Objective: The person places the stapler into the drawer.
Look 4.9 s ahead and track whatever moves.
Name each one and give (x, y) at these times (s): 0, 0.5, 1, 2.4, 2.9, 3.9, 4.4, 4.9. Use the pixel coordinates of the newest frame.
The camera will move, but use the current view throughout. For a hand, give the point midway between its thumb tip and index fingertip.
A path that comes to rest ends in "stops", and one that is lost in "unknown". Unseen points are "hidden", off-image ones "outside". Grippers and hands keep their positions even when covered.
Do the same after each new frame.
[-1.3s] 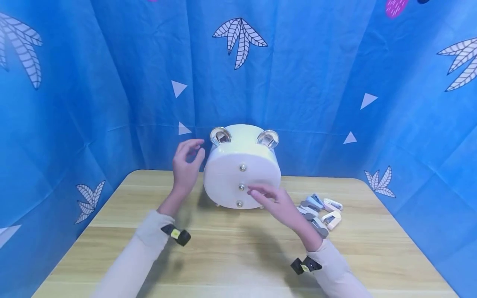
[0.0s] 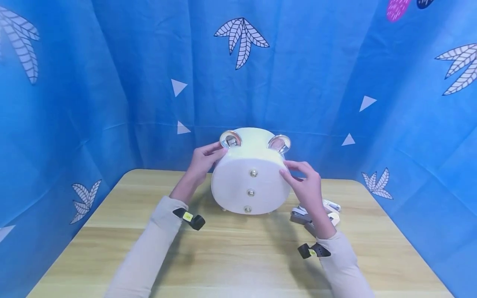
white arched drawer: (253, 172) (252, 171) (253, 171) (252, 177) (252, 181) (252, 188) stops
right hand: (280, 166) (278, 165) (282, 162) (246, 184) (247, 192) (251, 202) (256, 200) (287, 184)

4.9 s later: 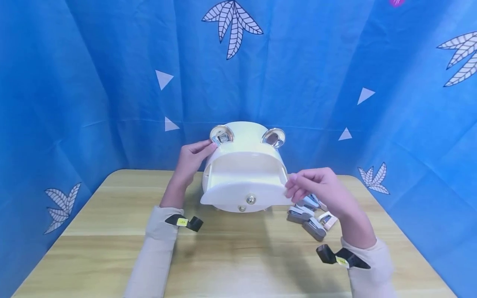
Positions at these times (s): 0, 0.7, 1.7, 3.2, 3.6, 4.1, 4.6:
gray and white mini stapler: (298, 215) (298, 215) (296, 211) (260, 155) (238, 169) (231, 173) (230, 174)
right hand: (286, 185) (286, 206) (288, 213) (253, 156) (234, 174) (231, 175) (228, 176)

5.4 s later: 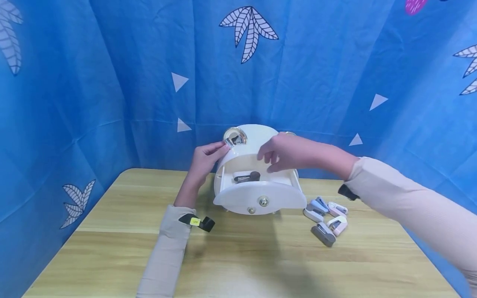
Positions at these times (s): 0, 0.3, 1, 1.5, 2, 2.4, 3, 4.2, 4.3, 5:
gray and white mini stapler: (313, 214) (313, 214) (313, 214) (313, 214) (313, 213) (311, 215) (309, 215) (320, 177) (316, 173) (286, 171)
right hand: (262, 166) (296, 169) (317, 201) (312, 211) (310, 215) (308, 217) (307, 217) (317, 180) (312, 175) (283, 179)

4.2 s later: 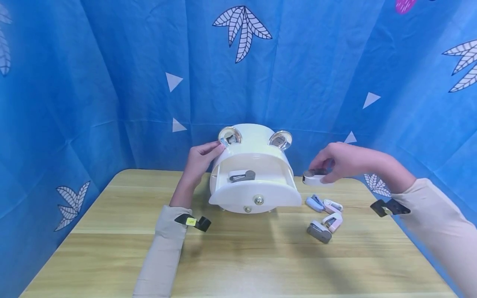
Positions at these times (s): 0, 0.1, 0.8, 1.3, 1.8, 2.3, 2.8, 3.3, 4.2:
gray and white mini stapler: (315, 177) (311, 173) (281, 172) (269, 175) stops
right hand: (311, 179) (306, 174) (279, 178) (268, 180) (266, 180) (271, 174) (268, 171) (260, 213) (251, 210)

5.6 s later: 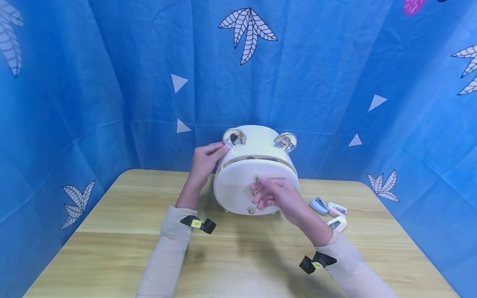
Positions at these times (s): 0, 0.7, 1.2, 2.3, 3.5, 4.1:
white rectangular drawer: (252, 194) (252, 194) (252, 194) (255, 194) (257, 210) (259, 212)
right hand: (252, 185) (251, 178) (261, 192) (250, 197) (251, 224) (253, 228)

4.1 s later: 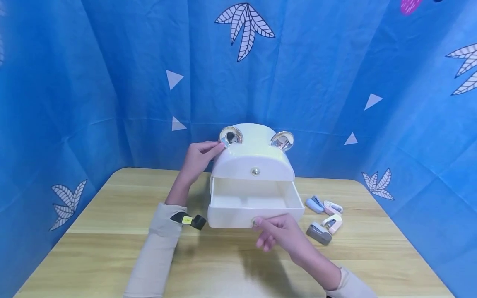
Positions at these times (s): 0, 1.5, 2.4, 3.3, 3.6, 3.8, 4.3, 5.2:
light blue mini stapler: (315, 204) (315, 204) (314, 204) (311, 184) (309, 174) (289, 177) (245, 189) (231, 199)
right hand: (250, 228) (314, 189) (309, 204) (310, 183) (307, 174) (288, 178) (239, 193) (226, 204)

